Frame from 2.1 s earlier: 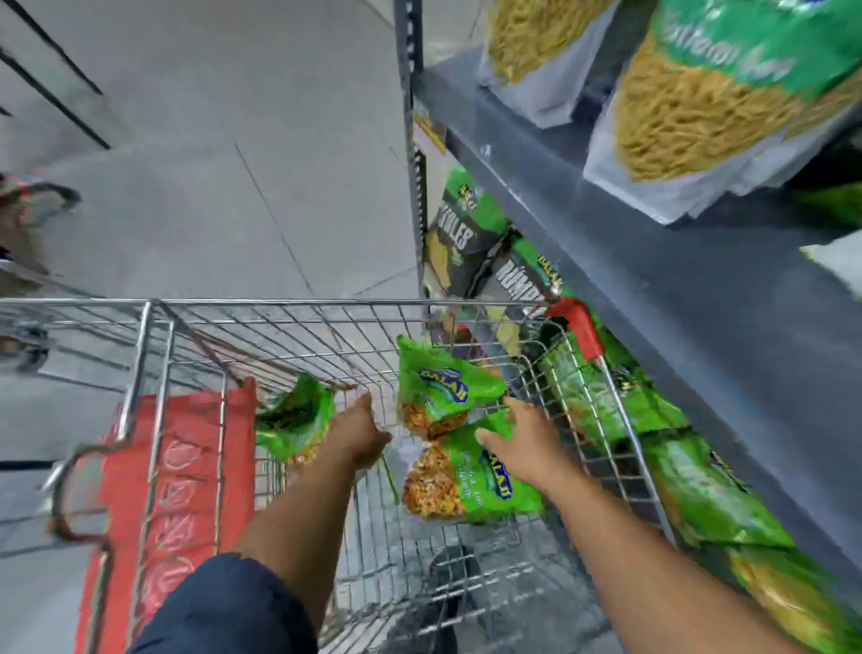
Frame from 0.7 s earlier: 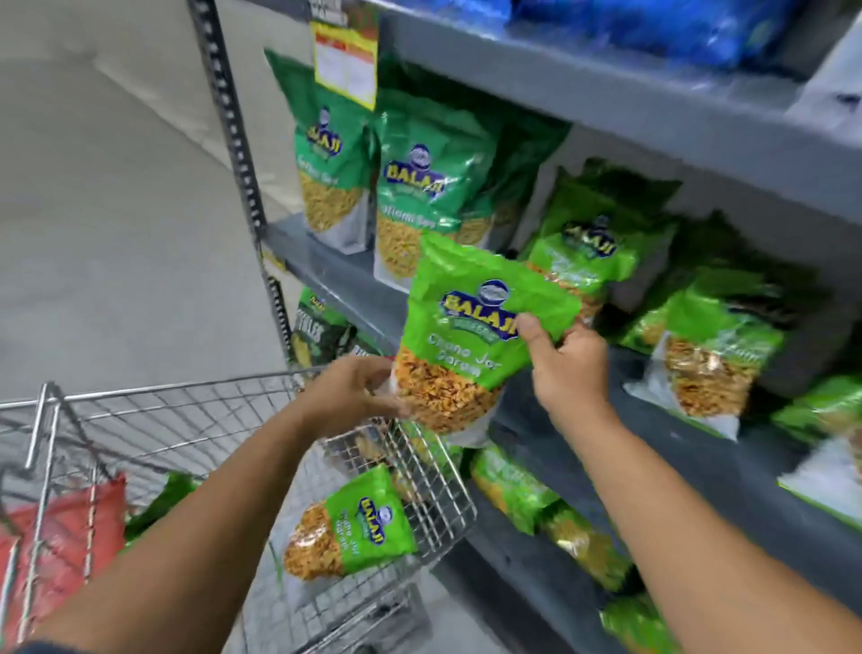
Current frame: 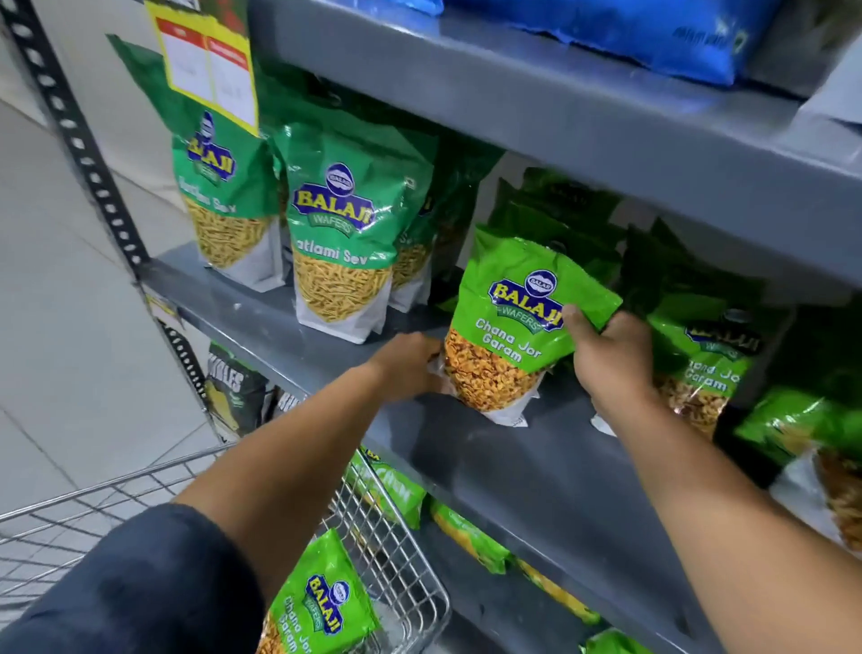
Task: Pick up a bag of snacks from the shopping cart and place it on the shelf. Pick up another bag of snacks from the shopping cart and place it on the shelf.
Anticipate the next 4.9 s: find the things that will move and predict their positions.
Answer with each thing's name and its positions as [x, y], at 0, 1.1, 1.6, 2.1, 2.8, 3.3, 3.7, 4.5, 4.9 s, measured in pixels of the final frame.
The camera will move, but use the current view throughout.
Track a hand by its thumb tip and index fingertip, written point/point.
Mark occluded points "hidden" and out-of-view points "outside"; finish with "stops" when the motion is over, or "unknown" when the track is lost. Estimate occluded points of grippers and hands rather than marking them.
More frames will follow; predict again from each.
green Balaji Chana Jor Garam bag: [310, 607] [310, 607] [292, 621] [284, 614] [356, 527] [712, 441] [696, 412] [713, 414] [736, 425]
left hand: [453, 386]/[438, 366] [243, 518]/[224, 513] [222, 653]/[208, 589] outside [288, 632]/[292, 618] [630, 515]/[592, 493] [607, 449]/[601, 441] [594, 448]/[589, 436] [590, 465]/[589, 455]
right hand: [567, 303]/[563, 313] [426, 464]/[433, 425] unknown

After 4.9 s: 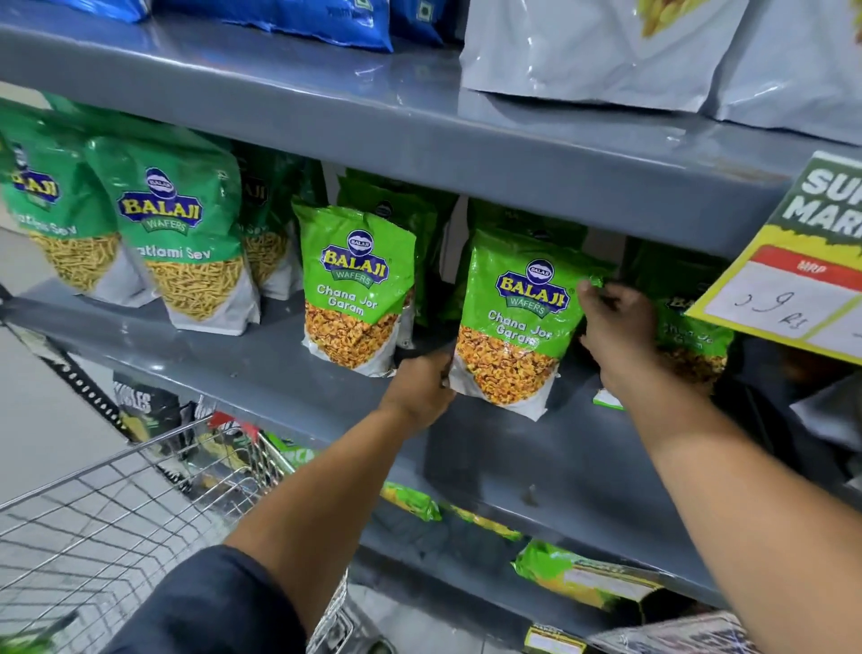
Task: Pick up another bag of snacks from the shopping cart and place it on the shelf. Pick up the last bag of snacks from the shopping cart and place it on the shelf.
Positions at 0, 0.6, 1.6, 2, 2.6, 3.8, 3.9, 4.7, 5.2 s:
green Balaji Chana Jor Garam bag: [519, 324] [545, 327] stops
green Balaji Chana Jor Garam bag: outside outside outside outside outside [471, 476] [545, 473] [705, 376] [712, 380]
left hand: [448, 392]/[443, 383] [165, 513]/[118, 463] outside outside outside [422, 538]/[401, 510] [483, 533]/[449, 516] [644, 427]/[610, 403] [638, 436]/[607, 412]
right hand: [577, 276]/[581, 287] [364, 427]/[364, 362] [87, 612]/[87, 596] outside/[50, 653] [95, 631]/[86, 626] [535, 425]/[552, 475] [612, 420]/[600, 451] [746, 347]/[739, 371] [789, 323]/[811, 316]

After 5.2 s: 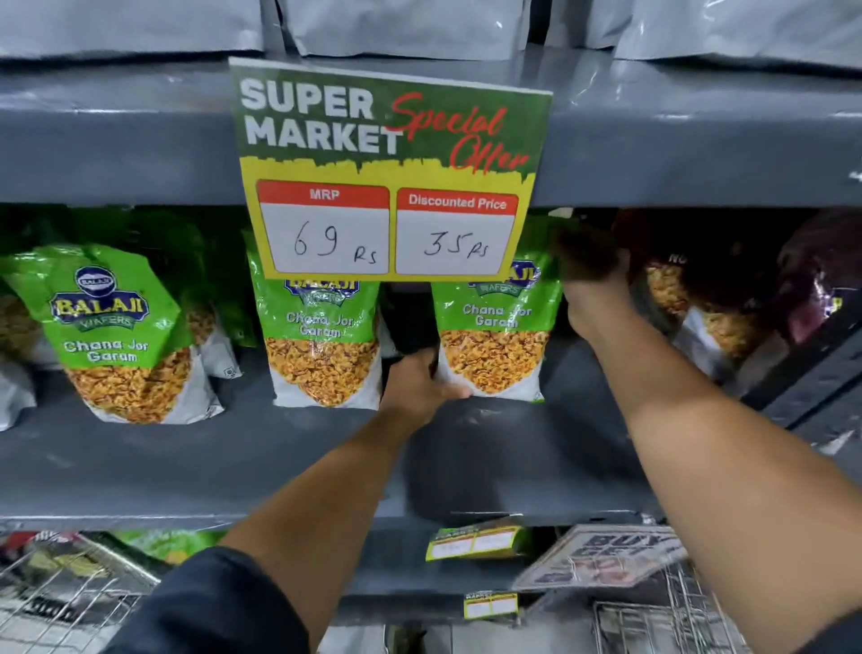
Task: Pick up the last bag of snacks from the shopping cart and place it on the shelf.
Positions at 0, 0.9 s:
green Balaji Chana Jor Garam bag: [494, 320] [517, 314]
left hand: [473, 391]/[444, 377] [447, 388]/[455, 381]
right hand: [557, 245]/[567, 235] [597, 239]/[586, 236]

